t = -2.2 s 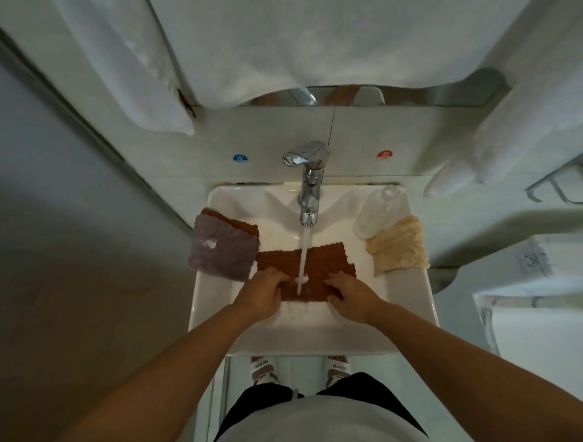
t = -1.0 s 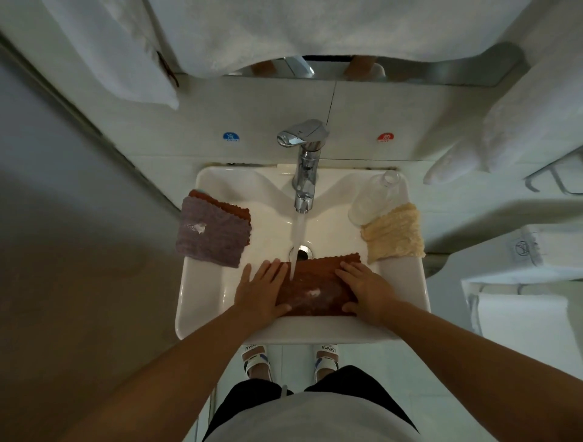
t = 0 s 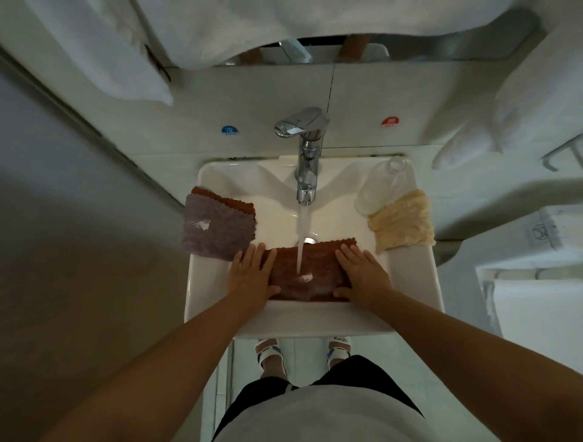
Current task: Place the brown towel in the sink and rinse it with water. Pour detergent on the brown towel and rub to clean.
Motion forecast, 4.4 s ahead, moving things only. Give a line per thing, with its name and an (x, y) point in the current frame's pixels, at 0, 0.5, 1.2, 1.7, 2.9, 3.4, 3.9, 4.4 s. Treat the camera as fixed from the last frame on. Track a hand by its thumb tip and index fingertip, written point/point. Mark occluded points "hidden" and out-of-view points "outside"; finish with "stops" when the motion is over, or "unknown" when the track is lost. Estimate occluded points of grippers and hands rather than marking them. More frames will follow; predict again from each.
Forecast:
clear plastic detergent bottle: (382, 187) (382, 187) (382, 187) (381, 185) (350, 231) (349, 230) (345, 224) (345, 225)
left hand: (280, 283)/(272, 246) (282, 233)/(268, 195) (273, 209)/(263, 154) (274, 283)/(278, 253) (283, 288)/(282, 255) stops
right hand: (332, 289)/(338, 245) (324, 262)/(328, 231) (369, 224)/(387, 216) (360, 194)/(383, 180) (351, 220)/(340, 216) (332, 229)/(337, 218) (323, 236)/(331, 218) (324, 234)/(332, 218)

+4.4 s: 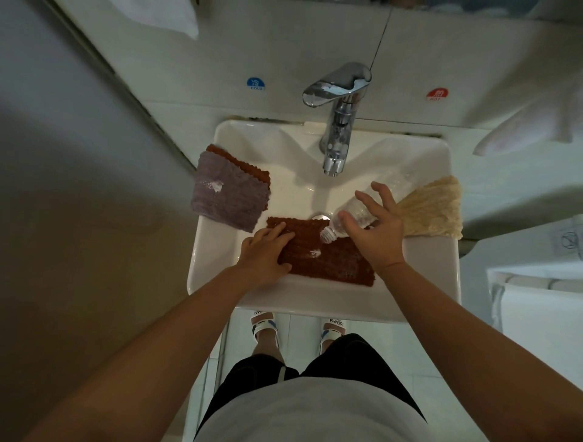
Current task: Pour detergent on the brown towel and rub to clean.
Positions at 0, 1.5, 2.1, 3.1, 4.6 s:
brown towel: (320, 252) (320, 252) (320, 252) (320, 256) (321, 218)
clear plastic detergent bottle: (366, 206) (414, 170) (415, 162) stops
left hand: (291, 266)/(293, 229) (291, 266)/(293, 230) (291, 267)/(293, 230) (287, 248)/(287, 243) (314, 202)/(322, 212)
right hand: (345, 213)/(355, 196) (394, 189)/(409, 163) (397, 175)/(419, 156) (347, 265)/(351, 253) (333, 190)/(328, 199)

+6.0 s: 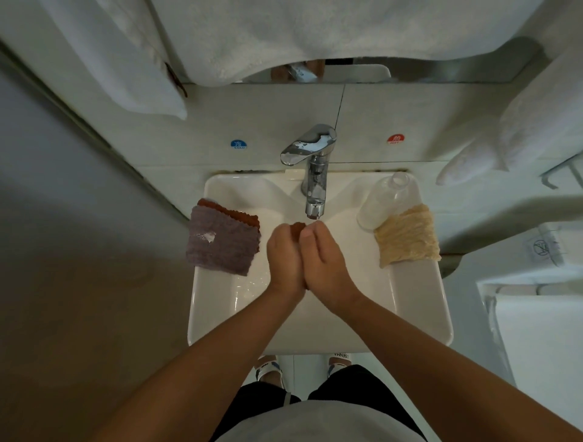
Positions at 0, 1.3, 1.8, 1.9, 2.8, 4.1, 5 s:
brown towel: (300, 244) (315, 258) (327, 254) (316, 253) (305, 223) (323, 258) (310, 253)
left hand: (302, 230)/(305, 242) (297, 225)/(309, 237) (313, 223)/(322, 233) (307, 217)/(311, 223) (293, 207)/(302, 214) (305, 223)/(313, 228) (278, 258)/(285, 249)
right hand: (307, 231)/(302, 243) (319, 231)/(318, 234) (334, 215)/(328, 223) (323, 217)/(318, 225) (315, 215)/(308, 226) (337, 211)/(329, 214) (342, 259)/(336, 242)

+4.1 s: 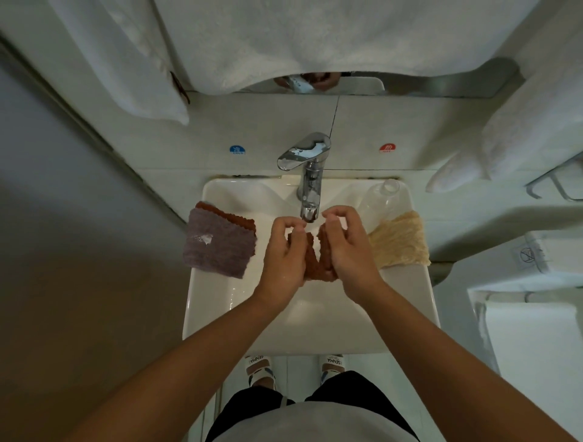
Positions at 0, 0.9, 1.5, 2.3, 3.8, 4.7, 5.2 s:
brown towel: (317, 260) (305, 255) (303, 262) (311, 258) (302, 267) (293, 259) (289, 242)
left hand: (300, 226)/(308, 231) (273, 260)/(281, 251) (277, 240)/(293, 252) (295, 234)/(308, 244) (285, 224)/(295, 237) (274, 231)/(287, 239) (278, 229)/(292, 235)
right hand: (331, 216)/(323, 218) (335, 262)/(329, 245) (309, 251)/(312, 237) (315, 230)/(309, 239) (302, 241)/(302, 248) (292, 241)/(291, 251) (298, 243)/(295, 253)

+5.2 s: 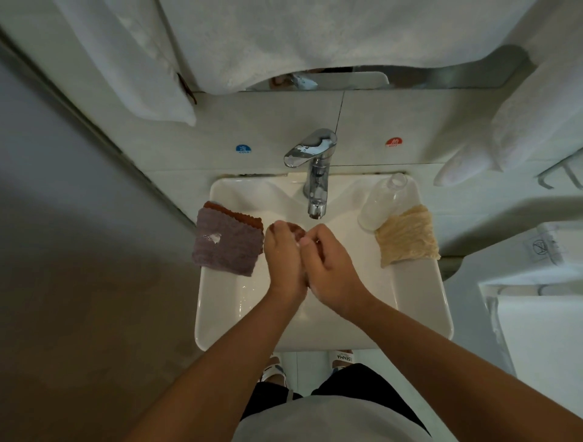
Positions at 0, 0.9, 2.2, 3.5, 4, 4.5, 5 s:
brown towel: (297, 239) (299, 257) (315, 268) (314, 242) (309, 239) (309, 242) (310, 249)
left hand: (286, 226)/(300, 231) (282, 229)/(295, 239) (296, 219)/(304, 230) (301, 192)/(303, 167) (285, 211)/(287, 190) (292, 197)/(299, 178) (295, 188)/(304, 166)
right hand: (307, 239)/(303, 249) (300, 235)/(299, 247) (310, 236)/(311, 253) (317, 244)/(313, 234) (308, 241)/(306, 231) (305, 243)/(305, 234) (310, 252)/(309, 242)

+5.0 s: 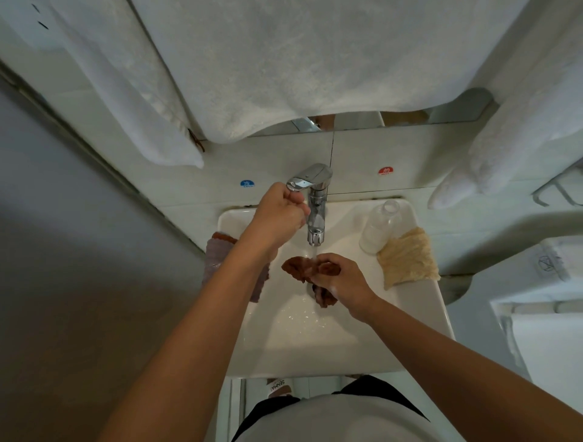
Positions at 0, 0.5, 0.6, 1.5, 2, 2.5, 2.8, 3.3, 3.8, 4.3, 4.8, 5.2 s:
brown towel: (312, 275) (308, 274) (311, 270) (321, 274) (313, 274) (326, 280) (323, 285) (308, 279) (317, 278) (313, 284) (318, 283) (314, 277)
left hand: (293, 220)/(301, 200) (288, 225)/(291, 216) (294, 242)/(292, 244) (312, 242)/(318, 256) (306, 251)/(313, 254) (310, 251)/(316, 253) (312, 256)/(316, 265) (297, 249)/(300, 255) (303, 247)/(301, 248) (292, 278)/(300, 281) (304, 285)/(299, 272) (303, 276)/(307, 277)
right hand: (312, 277)/(311, 268) (306, 277)/(306, 265) (303, 273)/(304, 258) (321, 246)/(317, 252) (307, 246)/(316, 247) (325, 248)/(325, 256) (326, 243)/(323, 252) (308, 257)/(307, 268) (312, 246)/(313, 266) (331, 269)/(326, 271) (326, 281)/(336, 259) (322, 271)/(320, 260)

